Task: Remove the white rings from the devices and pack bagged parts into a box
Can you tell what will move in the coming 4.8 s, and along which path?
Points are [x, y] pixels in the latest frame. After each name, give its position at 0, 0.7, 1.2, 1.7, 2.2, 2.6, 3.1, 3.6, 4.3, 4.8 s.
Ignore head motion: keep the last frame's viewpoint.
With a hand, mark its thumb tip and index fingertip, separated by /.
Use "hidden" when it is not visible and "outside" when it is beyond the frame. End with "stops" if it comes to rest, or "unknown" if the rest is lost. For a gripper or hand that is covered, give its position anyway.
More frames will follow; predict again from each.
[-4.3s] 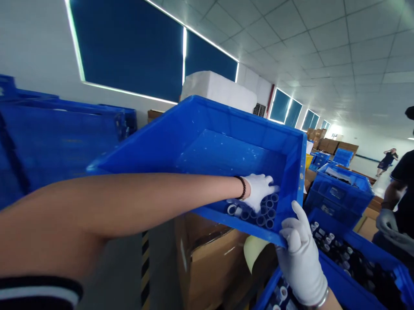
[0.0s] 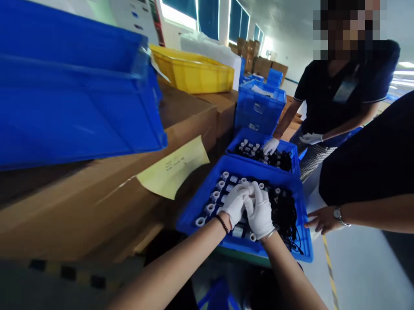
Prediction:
handful of white plastic rings: [246, 193] [249, 180] stops
white plastic ring: hidden [269, 188] [256, 189] [259, 195] stops
left hand: [254, 189]/[250, 188] [252, 180]/[249, 179] stops
right hand: [247, 197]/[253, 182] [267, 184]/[269, 183] [258, 183]/[258, 183] [257, 198]/[258, 190] [259, 198]/[257, 192] [256, 199]/[260, 195] [259, 199]/[257, 193] [261, 199]/[255, 195] [255, 197]/[263, 195] [259, 201]/[264, 199]

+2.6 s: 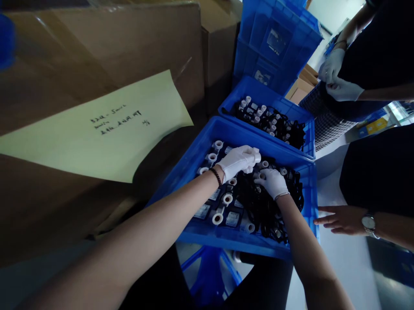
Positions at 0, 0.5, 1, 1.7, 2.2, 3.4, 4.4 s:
handful of white plastic rings: [255, 157] [254, 157] [254, 157] [254, 156] [254, 157] [258, 175] [240, 190]
left hand: [259, 159]/[256, 158] [259, 158]/[256, 159] [260, 158]/[256, 158] [259, 157]/[255, 157] [259, 158]/[256, 159] [266, 181]/[266, 178] [243, 204]/[253, 196]
right hand: [256, 179]/[260, 175] [259, 180]/[257, 173] [262, 180]/[255, 174] [256, 179]/[265, 176] [260, 184]/[265, 180] [265, 165]/[258, 161] [248, 206]/[245, 207]

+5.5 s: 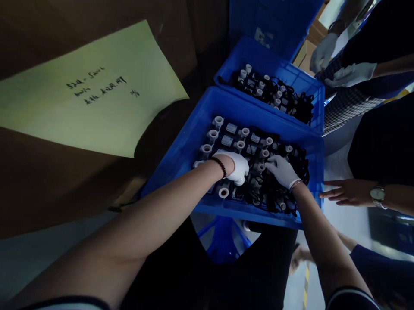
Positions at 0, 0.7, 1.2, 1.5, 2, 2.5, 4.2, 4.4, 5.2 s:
right hand: [267, 164]/[268, 161] [261, 171]/[258, 159] [261, 170]/[258, 167] [255, 172]/[266, 164] [260, 172]/[263, 164] [263, 170]/[261, 165] [264, 167]/[258, 168] [262, 168]/[259, 166] [262, 166]/[259, 157]

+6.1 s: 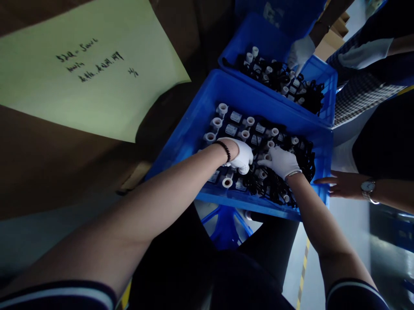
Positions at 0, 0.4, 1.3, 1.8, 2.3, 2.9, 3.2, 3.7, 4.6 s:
handful of white plastic rings: [246, 161] [245, 161] [246, 161] [246, 160] [246, 160] [260, 155] [262, 155] [261, 158] hidden
white plastic ring: hidden hidden hidden hidden hidden hidden hidden [272, 161] [266, 172]
right hand: [259, 161]/[269, 156] [262, 163]/[271, 161] [265, 165]/[271, 159] [264, 163]/[269, 157] [263, 161]/[267, 158] [274, 176]/[272, 166] [274, 165]/[275, 148] [271, 167]/[270, 156] [263, 177]/[264, 165]

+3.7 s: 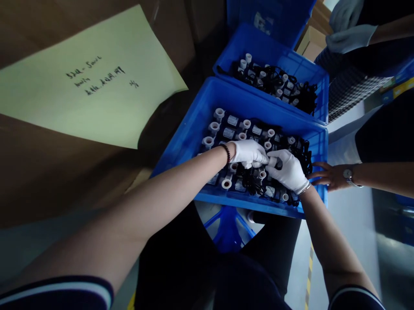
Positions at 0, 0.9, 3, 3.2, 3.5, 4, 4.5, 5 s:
handful of white plastic rings: [258, 158] hidden hidden hidden hidden [253, 172] [264, 154] [259, 173]
white plastic ring: [269, 161] [264, 172] stops
white plastic ring: hidden hidden hidden hidden hidden hidden [270, 157] [288, 162]
right hand: [268, 167]/[267, 156] [262, 177]/[263, 166] [263, 181]/[269, 173] [264, 181]/[269, 171] [265, 180]/[267, 171] [262, 177]/[264, 174] [260, 162]/[266, 155] [287, 164]/[290, 155]

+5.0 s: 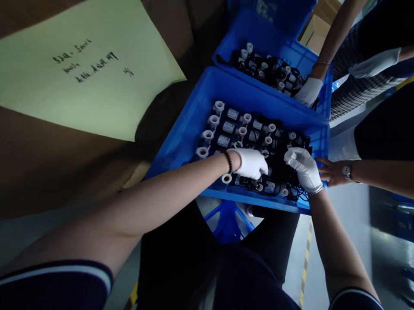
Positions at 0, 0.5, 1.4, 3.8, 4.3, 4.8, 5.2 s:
handful of white plastic rings: [259, 168] [258, 172] [254, 148] [257, 147] [256, 149] [255, 150] [254, 152]
white plastic ring: [288, 158] [283, 162] [260, 187] [261, 185] [261, 187] [262, 188] [258, 182]
left hand: [257, 175]/[263, 176] [256, 180]/[258, 181] [260, 157]/[258, 155] [258, 162]/[260, 159] unknown
right hand: [288, 160]/[290, 151] [283, 166]/[283, 154] [260, 189]/[249, 185] [265, 185]/[260, 185] [261, 189]/[255, 181] [273, 187]/[266, 185] [257, 187]/[256, 186]

